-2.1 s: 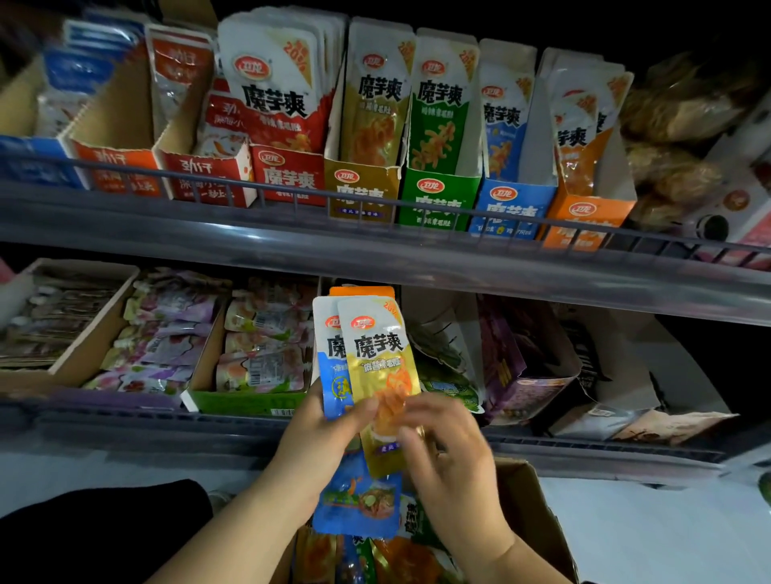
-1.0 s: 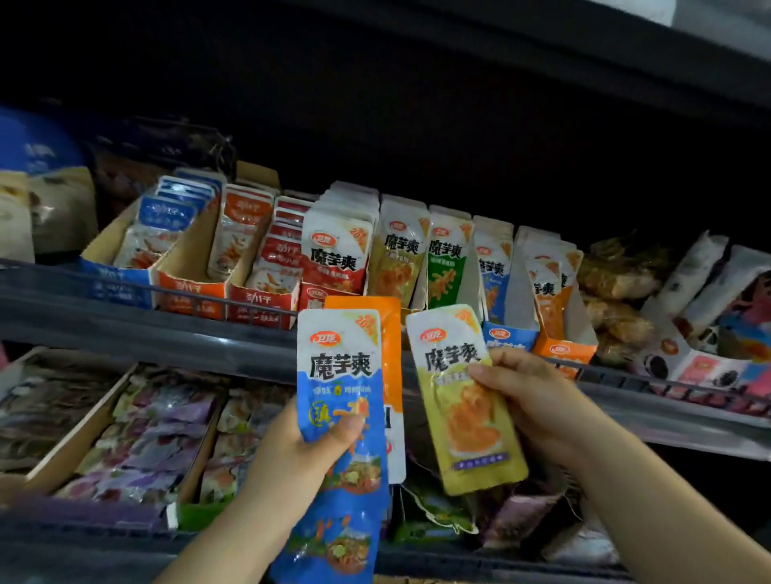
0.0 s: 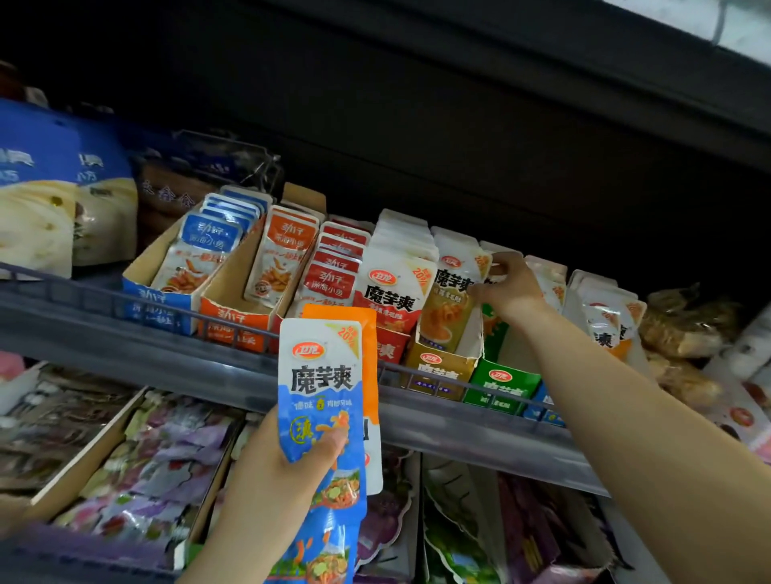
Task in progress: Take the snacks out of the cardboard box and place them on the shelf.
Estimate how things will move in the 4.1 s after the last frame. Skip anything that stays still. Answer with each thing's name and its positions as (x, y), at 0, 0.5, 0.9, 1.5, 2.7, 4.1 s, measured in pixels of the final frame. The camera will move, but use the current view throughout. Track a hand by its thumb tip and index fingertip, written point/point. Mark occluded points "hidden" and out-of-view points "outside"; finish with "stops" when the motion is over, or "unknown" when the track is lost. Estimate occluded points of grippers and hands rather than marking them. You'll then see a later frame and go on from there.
blue snack packet: (322, 415) (329, 418) (338, 419) (455, 513) (531, 524) (606, 446)
orange snack packet: (370, 397) (377, 402) (387, 405) (510, 501) (526, 459) (502, 498)
blue snack packet: (320, 548) (322, 547) (326, 557) outside outside outside
left hand: (343, 417)/(345, 399) (345, 426)/(348, 415) (355, 423)/(357, 411) (475, 540)/(481, 511) (508, 567)/(504, 533) (485, 503)/(488, 493)
right hand: (465, 285)/(486, 258) (467, 276)/(466, 282) (482, 269)/(504, 250) (484, 531)/(495, 519) (560, 504)/(558, 520) (637, 413)/(645, 424)

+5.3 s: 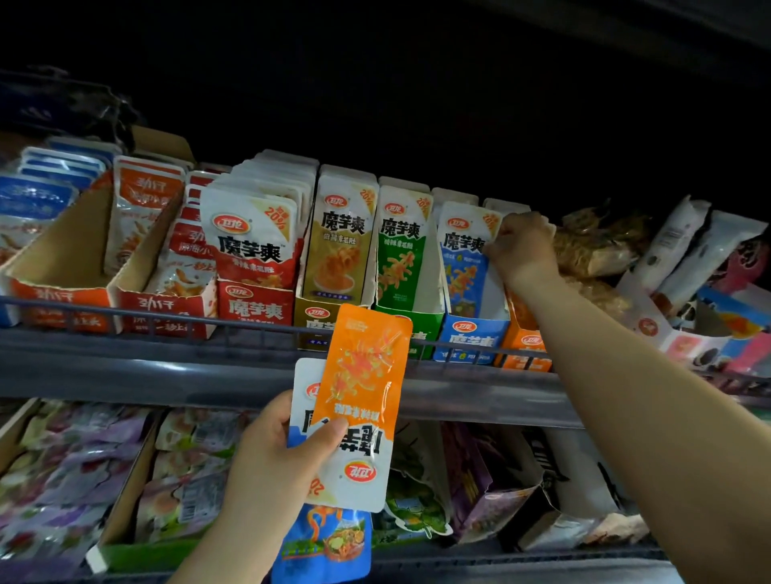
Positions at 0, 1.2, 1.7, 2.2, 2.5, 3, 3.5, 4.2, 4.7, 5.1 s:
orange snack packet: (359, 407) (403, 528) (407, 501) (410, 477) (434, 488) (640, 244) (540, 279) (526, 277) (539, 282) (539, 282)
blue snack packet: (319, 506) outside (349, 495) (350, 506) (370, 505) (374, 483) (376, 476) (373, 465) (386, 486) (422, 508)
left hand: (344, 415)/(338, 408) (396, 499)/(392, 482) (378, 458)/(381, 442) (385, 440)/(385, 435) (412, 450)/(410, 445) (386, 416)/(396, 418) (377, 411)/(386, 409) (377, 416)/(387, 409) (390, 438)/(403, 434) (414, 463)/(425, 465)
right hand: (485, 239)/(495, 234) (400, 539)/(412, 436) (403, 495)/(418, 476) (403, 463)/(410, 458) (444, 443)/(451, 445) (674, 242)/(674, 245) (562, 265)/(560, 255) (542, 267)/(570, 244) (462, 438)/(458, 438) (437, 469)/(441, 459)

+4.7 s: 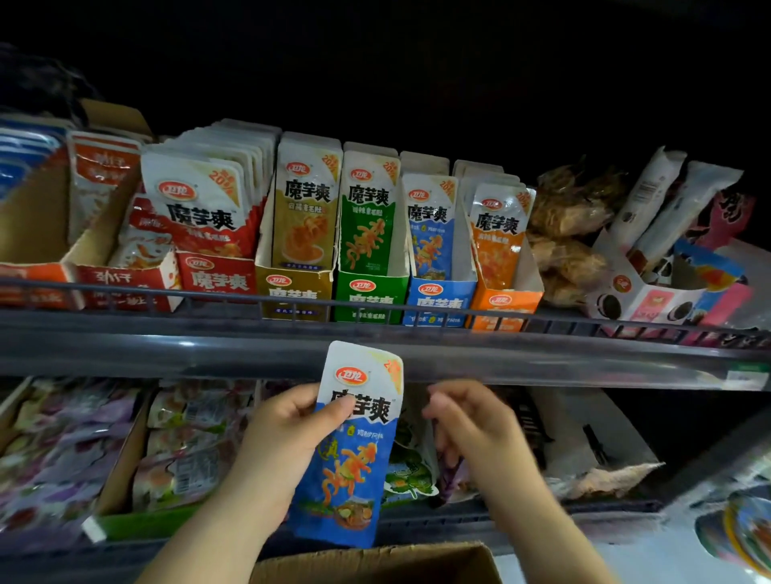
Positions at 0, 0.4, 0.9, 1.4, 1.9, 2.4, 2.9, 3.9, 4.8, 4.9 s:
blue snack packet: (348, 444) (382, 463) (507, 247) (482, 203) (442, 231) (435, 231) stops
left hand: (354, 400)/(364, 394) (377, 423)/(385, 423) (323, 352)/(295, 296) (314, 361)/(288, 297) (306, 351)/(291, 304) (312, 355)/(296, 308) (327, 383)/(321, 323) outside outside outside
right hand: (425, 397)/(420, 397) (400, 428)/(400, 416) (542, 224)/(540, 214) (503, 180)/(503, 174) (459, 213)/(460, 191) (443, 223)/(461, 188) (449, 244)/(445, 232) outside outside outside

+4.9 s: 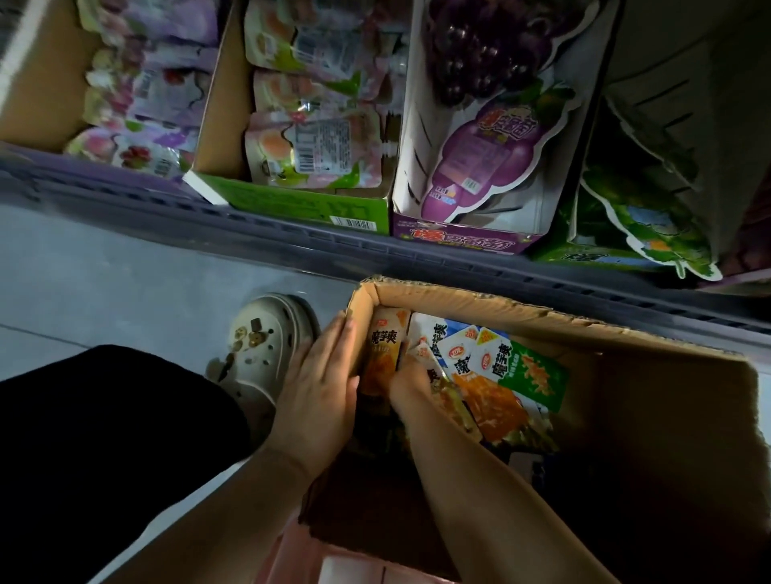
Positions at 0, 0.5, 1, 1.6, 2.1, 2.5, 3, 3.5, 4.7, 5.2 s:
yellow snack packet: (384, 355) (427, 385) (508, 389) hidden hidden hidden hidden hidden hidden hidden
green snack packet: hidden (419, 467) (399, 555) hidden hidden hidden hidden hidden hidden hidden
left hand: (348, 372)/(342, 316) (354, 365)/(339, 300) (516, 363)/(460, 320) unknown
right hand: (383, 363)/(390, 363) (421, 408)/(429, 394) (478, 459)/(514, 418) unknown

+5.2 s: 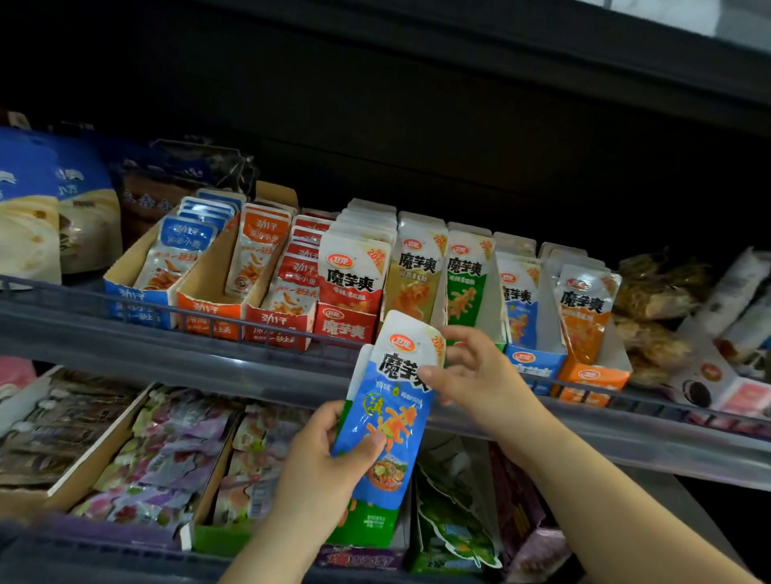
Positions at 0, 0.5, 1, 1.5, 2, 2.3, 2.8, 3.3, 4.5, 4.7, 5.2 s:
blue snack packet: (389, 407) (449, 408) (577, 291) (589, 276) (538, 305) (532, 303) (515, 316) stops
green snack packet: (360, 512) (392, 464) (402, 439) (407, 441) (413, 440) (411, 438) (403, 436) (415, 425) (481, 294) (475, 286) (468, 287)
left hand: (383, 436)/(377, 417) (414, 445)/(413, 418) (400, 432)/(400, 411) (407, 437)/(407, 415) (413, 436)/(411, 416) (412, 435)/(410, 413) (402, 431)/(401, 411) (410, 424)/(415, 403) (385, 400)/(353, 343) (387, 395)/(352, 341) (387, 403)/(358, 337)
right hand: (412, 365)/(428, 330) (466, 362)/(479, 359) (597, 265)/(607, 265) (625, 251)/(636, 247) (559, 287)/(561, 276) (550, 291)/(555, 282) (549, 290)/(562, 270) (424, 374)/(423, 357) (495, 259)/(497, 247) (485, 247)/(488, 236) (477, 259)/(482, 234)

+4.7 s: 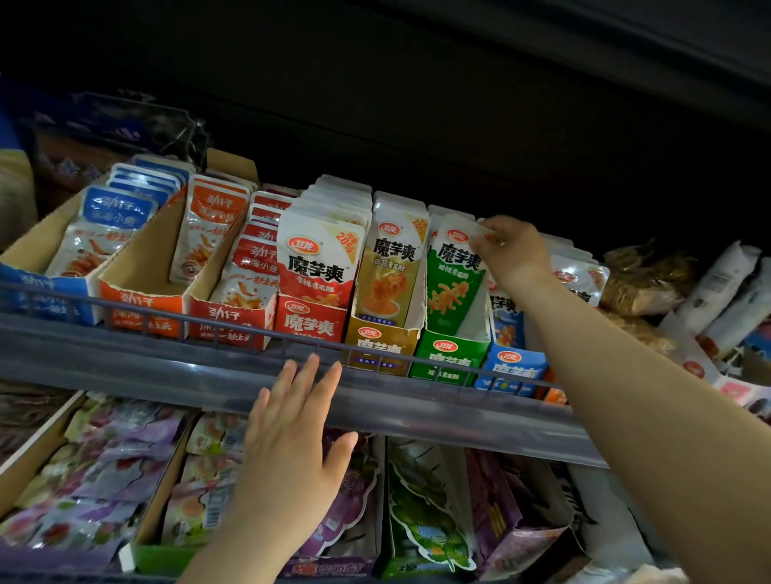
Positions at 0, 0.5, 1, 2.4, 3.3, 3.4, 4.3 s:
left hand: (358, 403)/(316, 341) (358, 412)/(324, 337) (354, 407)/(317, 344) outside outside outside outside
right hand: (469, 233)/(472, 221) (460, 247)/(466, 219) (456, 255)/(474, 205) outside outside outside outside

